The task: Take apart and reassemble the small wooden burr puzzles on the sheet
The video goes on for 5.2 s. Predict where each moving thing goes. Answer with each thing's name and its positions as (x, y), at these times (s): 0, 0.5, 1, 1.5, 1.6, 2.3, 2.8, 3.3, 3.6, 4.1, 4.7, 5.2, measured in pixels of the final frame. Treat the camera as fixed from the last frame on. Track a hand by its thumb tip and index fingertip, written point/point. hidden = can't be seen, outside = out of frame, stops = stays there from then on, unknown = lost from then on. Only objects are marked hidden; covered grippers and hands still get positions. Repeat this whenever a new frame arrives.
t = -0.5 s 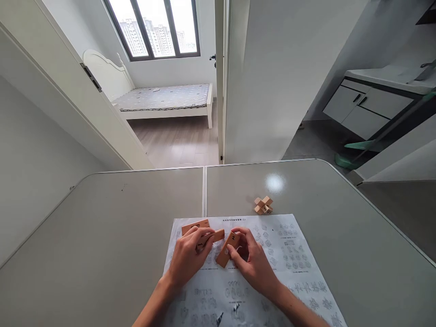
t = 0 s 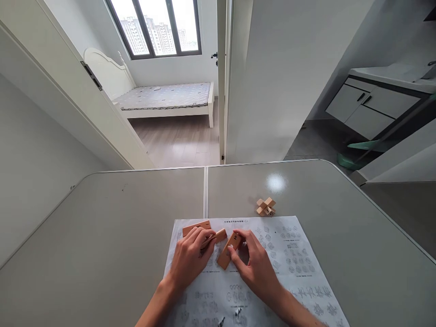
flat slotted reddish wooden piece: (216, 238) (216, 240) (217, 242) (213, 242) (213, 242) (210, 235) hidden hidden hidden (197, 229) stops
flat slotted reddish wooden piece: (229, 251) (226, 254) (223, 254) (217, 254) (217, 254) (215, 245) (205, 239) (203, 236) stops
light wooden cross-shaped burr puzzle: (266, 206) (266, 206) (266, 206) (266, 206) (266, 206) (266, 206) (266, 206) (265, 206) (265, 207) (236, 234) (229, 264) (227, 257)
left hand: (213, 239)/(215, 238) (212, 239)/(215, 238) (219, 260)/(226, 243) (218, 255)/(220, 231) (220, 255)/(218, 227) (216, 245)/(225, 231) (206, 238)/(214, 224) (208, 238)/(208, 220) (207, 237)/(208, 221) (227, 259)/(221, 228) (229, 304)/(238, 248) (231, 289)/(230, 243)
right hand: (233, 247)/(232, 234) (231, 248)/(233, 240) (230, 248)/(232, 242) (235, 247)/(228, 242) (235, 247)/(227, 241) (237, 248)/(229, 240) (240, 239)/(236, 239) (267, 217)/(271, 210) (263, 216)/(266, 207) (248, 236)/(245, 238) (228, 279)/(230, 285) (226, 265)/(227, 273)

